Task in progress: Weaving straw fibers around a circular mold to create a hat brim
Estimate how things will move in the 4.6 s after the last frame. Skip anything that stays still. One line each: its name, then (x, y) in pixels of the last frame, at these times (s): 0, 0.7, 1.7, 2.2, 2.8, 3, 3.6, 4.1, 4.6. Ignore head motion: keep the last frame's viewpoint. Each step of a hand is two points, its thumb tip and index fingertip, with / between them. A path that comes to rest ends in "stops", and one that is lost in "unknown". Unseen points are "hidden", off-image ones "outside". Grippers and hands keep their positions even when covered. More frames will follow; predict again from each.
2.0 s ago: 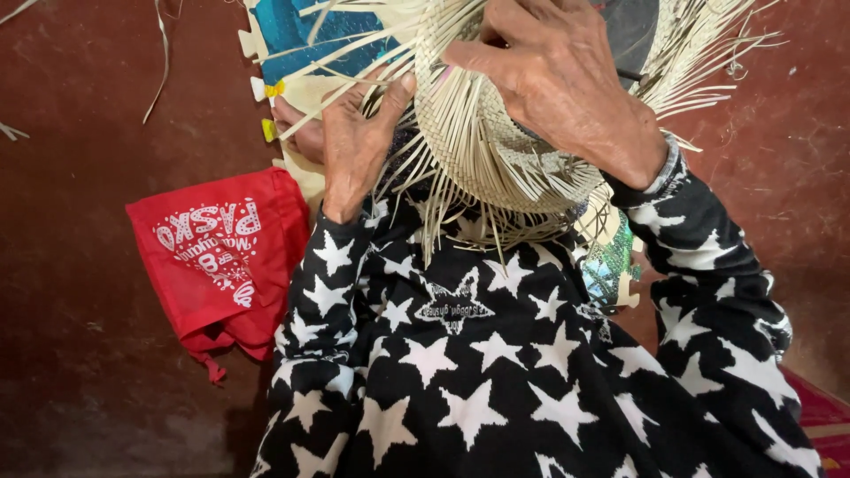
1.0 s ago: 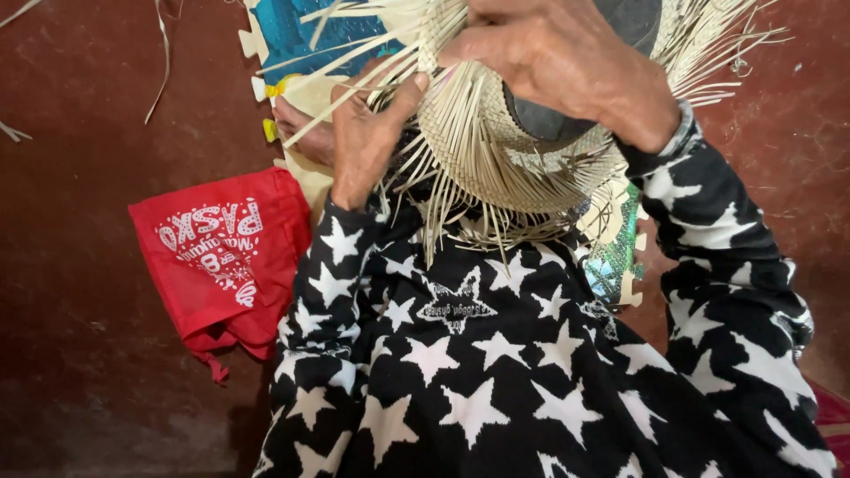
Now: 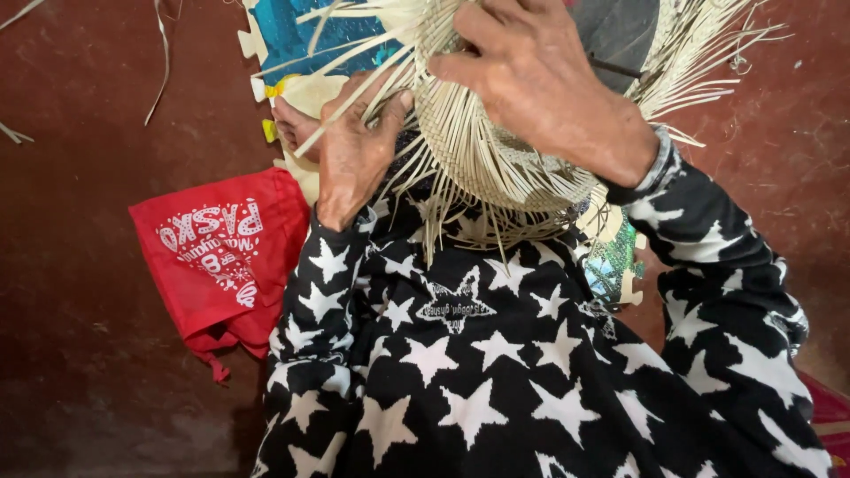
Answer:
woven straw hat on a dark round mold: (564, 69) (567, 67) (573, 69) (571, 70) (572, 65) (575, 63) (579, 53) (579, 58) (584, 51)
left hand: (414, 104)/(384, 83) (415, 107)/(373, 74) (389, 120)/(400, 88) (409, 121)/(426, 100) (423, 95)/(427, 88) (431, 99)/(449, 75) (433, 124)/(428, 120) (413, 109)/(411, 92) (419, 107)/(414, 96)
right hand: (482, 48)/(444, 58) (449, 65)/(456, 63) (458, 69)/(464, 61) (463, 68)/(457, 59) (453, 64)/(456, 56) (455, 62)/(458, 56) (451, 67)/(453, 60) (463, 63)/(463, 66) (464, 65)/(464, 65)

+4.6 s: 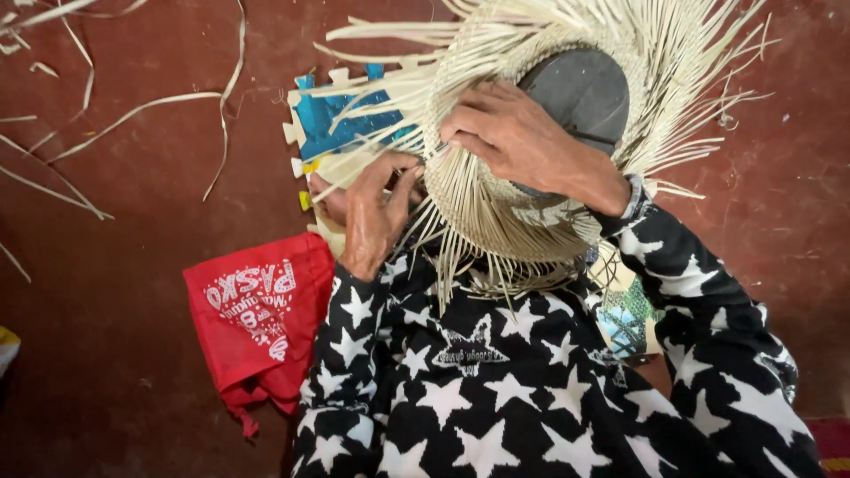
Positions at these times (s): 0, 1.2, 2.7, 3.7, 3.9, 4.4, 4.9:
woven straw hat on a dark round mold: (555, 126) (551, 127) (550, 124) (544, 125) (568, 112) (579, 99) (580, 109)
left hand: (422, 175)/(418, 166) (411, 174)/(406, 168) (431, 154)/(385, 164) (421, 161)/(405, 173) (433, 163)/(412, 140) (463, 115)/(436, 120) (465, 116)/(433, 113)
right hand: (457, 141)/(457, 141) (490, 140)/(444, 141) (494, 134)/(440, 140) (558, 72)/(543, 41) (551, 80)/(541, 50) (531, 161)/(519, 147) (547, 161)/(549, 170)

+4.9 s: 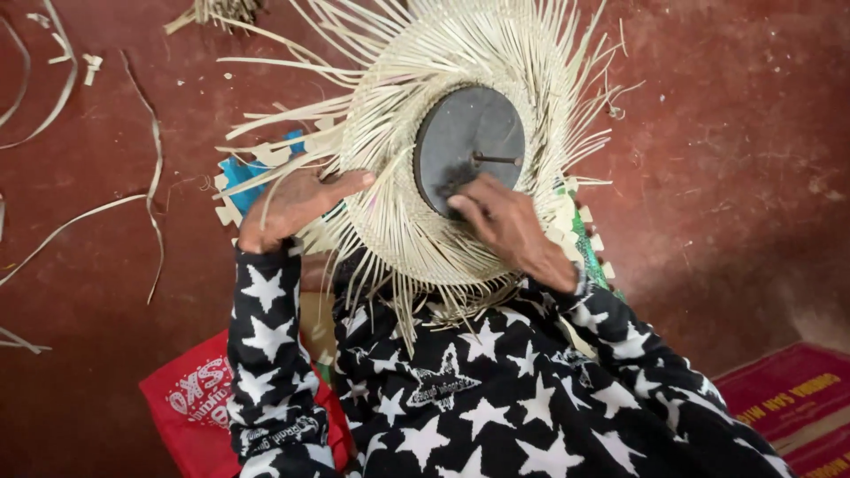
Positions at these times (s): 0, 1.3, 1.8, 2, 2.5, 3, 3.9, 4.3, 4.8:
woven straw hat on a dark round mold: (465, 149) (446, 145) (448, 140) (447, 139) (444, 135) (451, 132) (428, 101) (437, 123) (438, 142)
left hand: (363, 183)/(343, 183) (377, 211)/(338, 203) (379, 210)/(370, 212) (370, 206)/(345, 218) (416, 215)/(364, 215) (418, 234)/(385, 201) (395, 213)/(369, 197) (433, 232)/(413, 219) (397, 235)/(380, 240)
right hand: (452, 198)/(460, 204) (461, 124)/(465, 129) (461, 126)/(471, 127) (462, 126)/(476, 129) (465, 121)/(468, 121) (466, 106)/(476, 110) (429, 102)/(445, 107) (479, 98)/(459, 116) (478, 119)/(460, 136)

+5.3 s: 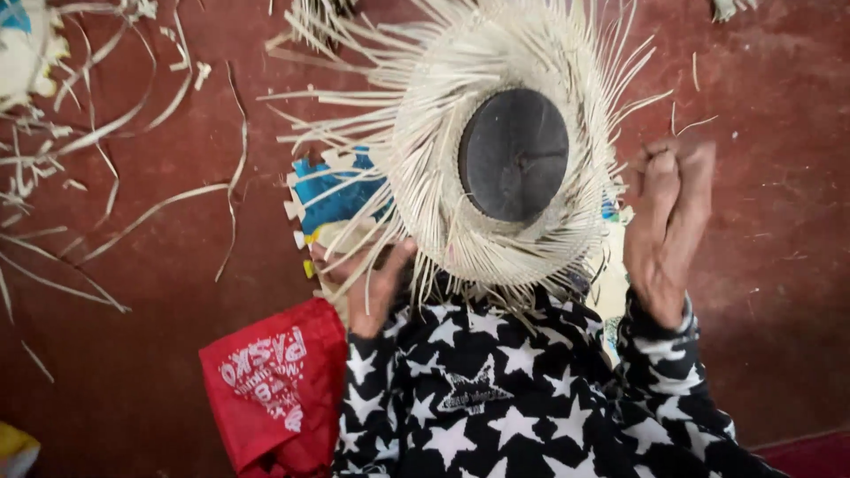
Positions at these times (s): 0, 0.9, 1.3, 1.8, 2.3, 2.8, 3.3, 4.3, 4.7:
woven straw hat on a dark round mold: (505, 155) (503, 161) (501, 161) (503, 161) (506, 173) (514, 182) (513, 185) (515, 195) (513, 198)
left hand: (411, 245)/(381, 234) (424, 237)/(405, 224) (417, 230)/(415, 224) (411, 220)/(413, 217) (415, 224)/(415, 223) (417, 233)/(417, 229) (416, 238)/(415, 236) (415, 244)/(402, 217) (410, 250)/(413, 250)
right hand: (657, 167)/(645, 161) (474, 245)/(442, 222) (452, 240)/(424, 221) (455, 237)/(423, 221) (456, 241)/(425, 230) (456, 247)/(437, 238) (460, 252)/(431, 243) (460, 260)/(435, 246) (466, 258)/(433, 243)

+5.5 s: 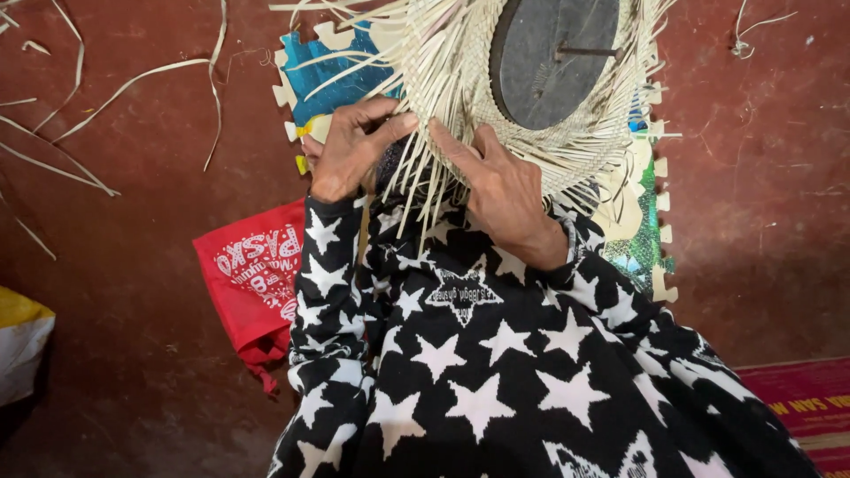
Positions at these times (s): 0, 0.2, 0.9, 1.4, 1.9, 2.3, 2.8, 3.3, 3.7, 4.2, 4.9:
left hand: (418, 119)/(410, 131) (409, 120)/(408, 132) (412, 127)/(413, 130) (417, 121)/(409, 133) (416, 125)/(412, 121) (417, 118)/(409, 124) (425, 137)/(421, 122) (405, 130)/(417, 121) (405, 134)/(412, 125) (422, 135)/(422, 123) (417, 138)/(411, 128)
right hand: (475, 150)/(430, 119) (477, 148)/(430, 117) (471, 140)/(437, 121) (477, 146)/(426, 113) (474, 144)/(426, 113) (468, 145)/(427, 118) (458, 136)/(437, 119) (451, 131)/(441, 123) stops

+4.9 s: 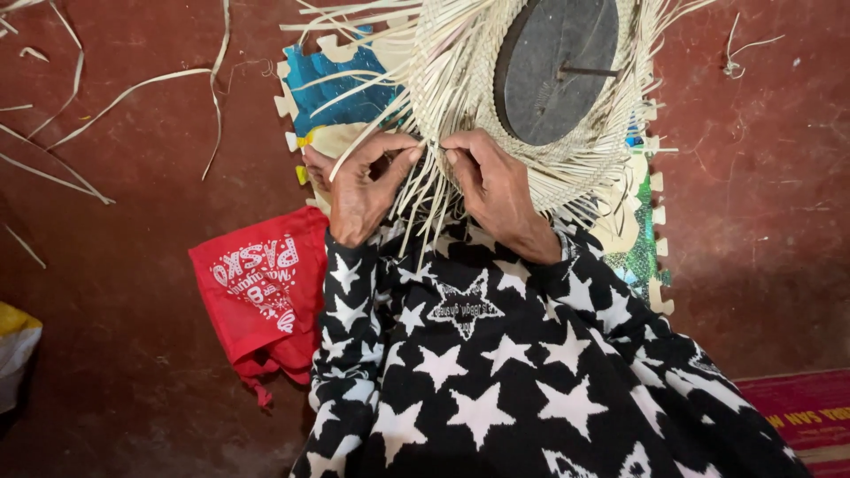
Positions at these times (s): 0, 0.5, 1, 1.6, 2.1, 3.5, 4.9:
woven straw hat on a dark round mold: (537, 80) (541, 77) (540, 83) (538, 83) (539, 67) (545, 49) (564, 15)
left hand: (423, 157)/(417, 148) (418, 153)/(414, 146) (421, 145)/(419, 141) (415, 139)/(414, 136) (419, 136)/(405, 131) (441, 117)/(437, 127) (417, 108)/(425, 106)
right hand: (452, 149)/(445, 140) (445, 153)/(443, 142) (448, 152)/(443, 145) (448, 153)/(443, 147) (457, 146)/(439, 134) (453, 140)/(446, 134) (472, 126)/(430, 90)

